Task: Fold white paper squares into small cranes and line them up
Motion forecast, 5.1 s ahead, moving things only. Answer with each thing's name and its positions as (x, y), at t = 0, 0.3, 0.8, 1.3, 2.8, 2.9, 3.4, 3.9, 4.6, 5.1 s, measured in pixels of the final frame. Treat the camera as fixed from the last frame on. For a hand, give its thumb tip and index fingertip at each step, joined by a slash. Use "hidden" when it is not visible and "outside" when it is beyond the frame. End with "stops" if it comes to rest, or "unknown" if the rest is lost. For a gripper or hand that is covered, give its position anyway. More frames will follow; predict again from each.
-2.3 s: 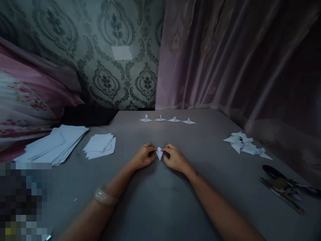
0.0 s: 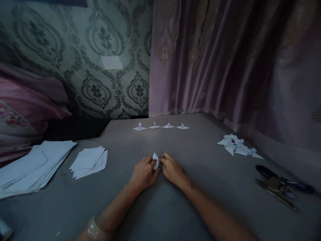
partly folded white paper crane: (155, 161) (156, 159) (152, 157) (156, 157) (153, 168) stops
left hand: (158, 169)/(157, 164) (152, 168)/(155, 165) (150, 156)/(152, 160) (153, 155)/(155, 156) (150, 170)/(153, 166) (150, 169)/(153, 166) (151, 165)/(152, 167) (150, 163)/(151, 166) (151, 169)/(153, 172) (155, 165)/(151, 167)
right hand: (164, 164)/(158, 163) (162, 166)/(156, 166) (162, 160)/(158, 157) (159, 155)/(161, 153) (157, 172)/(154, 167) (157, 172)/(153, 166) (158, 166)/(155, 168) (157, 163)/(158, 167) (161, 170)/(156, 170) (157, 166)/(158, 167)

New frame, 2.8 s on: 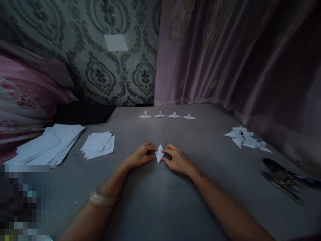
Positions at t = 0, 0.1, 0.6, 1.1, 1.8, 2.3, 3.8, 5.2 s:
partly folded white paper crane: (160, 154) (160, 154) (159, 154) (159, 153) (161, 154) (160, 154) (163, 144) (163, 147)
left hand: (156, 156)/(159, 152) (157, 155)/(159, 152) (157, 151)/(158, 154) (157, 149)/(157, 152) (157, 155)/(159, 158) (161, 152)/(157, 153) (163, 146)/(163, 142) (164, 147)/(161, 143)
right hand: (163, 159)/(160, 153) (163, 158)/(160, 153) (164, 153)/(161, 154) (163, 150)/(164, 153) (167, 157)/(162, 156) (163, 153)/(164, 153) (167, 145)/(165, 145) (163, 148)/(162, 145)

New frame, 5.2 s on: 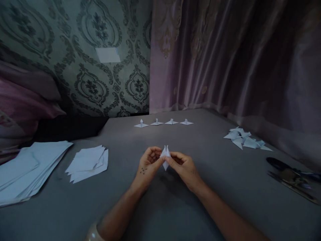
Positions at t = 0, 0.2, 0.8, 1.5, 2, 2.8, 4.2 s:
partly folded white paper crane: (166, 157) (166, 159) (164, 163) (166, 161) (167, 162) (161, 164) (158, 169)
left hand: (167, 157)/(162, 152) (168, 157)/(167, 152) (166, 158)/(164, 160) (168, 159)/(168, 156) (170, 159)/(169, 159) (163, 155)/(163, 158) unknown
right hand: (166, 158)/(164, 155) (167, 156)/(165, 155) (165, 160)/(166, 160) (169, 157)/(169, 158) (170, 157)/(169, 157) (171, 157)/(168, 154) (162, 166)/(164, 171)

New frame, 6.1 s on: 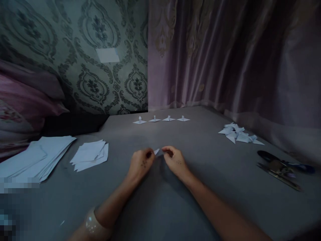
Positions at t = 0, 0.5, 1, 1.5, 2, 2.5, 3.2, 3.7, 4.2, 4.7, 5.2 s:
partly folded white paper crane: (158, 153) (160, 156) (159, 161) (159, 157) (158, 156) (158, 156) (158, 157) (158, 158) stops
left hand: (153, 154)/(154, 156) (158, 149)/(157, 151) (154, 160)/(158, 158) (156, 160)/(157, 162) (156, 159)/(154, 163) (156, 159)/(154, 162) (152, 168)/(157, 168) (148, 162)/(156, 159) (154, 164)/(155, 159) (155, 159)/(156, 160) (158, 157)/(157, 161)
right hand: (166, 154)/(161, 150) (162, 151)/(162, 151) (164, 160)/(159, 159) (163, 159)/(161, 160) (163, 157)/(163, 160) (163, 158)/(164, 160) (167, 166)/(162, 167) (167, 161)/(159, 158) (169, 171)/(157, 167) (161, 159)/(159, 160) (164, 156)/(161, 155)

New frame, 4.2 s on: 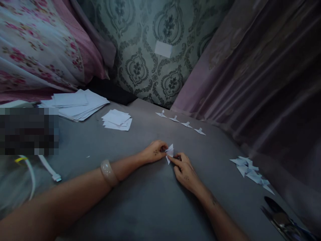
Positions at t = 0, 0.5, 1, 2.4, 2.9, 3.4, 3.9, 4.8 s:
left hand: (166, 153)/(168, 151) (168, 151)/(168, 152) (171, 150)/(168, 153) (172, 150)/(172, 152) (172, 150)/(173, 152) (173, 150)/(174, 153) (174, 150)/(175, 152) (172, 150)/(170, 150)
right hand: (178, 166)/(167, 158) (173, 153)/(170, 153) (176, 152)/(174, 150) (174, 147)/(173, 151) (174, 149)/(174, 151) (174, 150)/(175, 152) unknown

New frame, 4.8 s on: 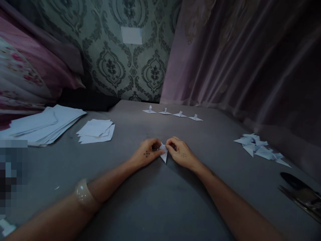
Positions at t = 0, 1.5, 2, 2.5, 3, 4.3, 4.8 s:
partly folded white paper crane: (164, 153) (159, 150) (160, 153) (160, 155) (160, 155) (154, 146) (139, 130)
left hand: (163, 150)/(161, 149) (158, 147)/(159, 148) (161, 150)/(161, 151) (162, 151)/(162, 154) (162, 151)/(163, 153) (155, 141)/(156, 144) (140, 131)/(138, 127)
right hand: (168, 146)/(166, 148) (165, 148)/(162, 145) (167, 152)/(163, 151) (162, 145)/(162, 151) (164, 148)/(163, 152) (172, 142)/(172, 146) (171, 144)/(169, 147)

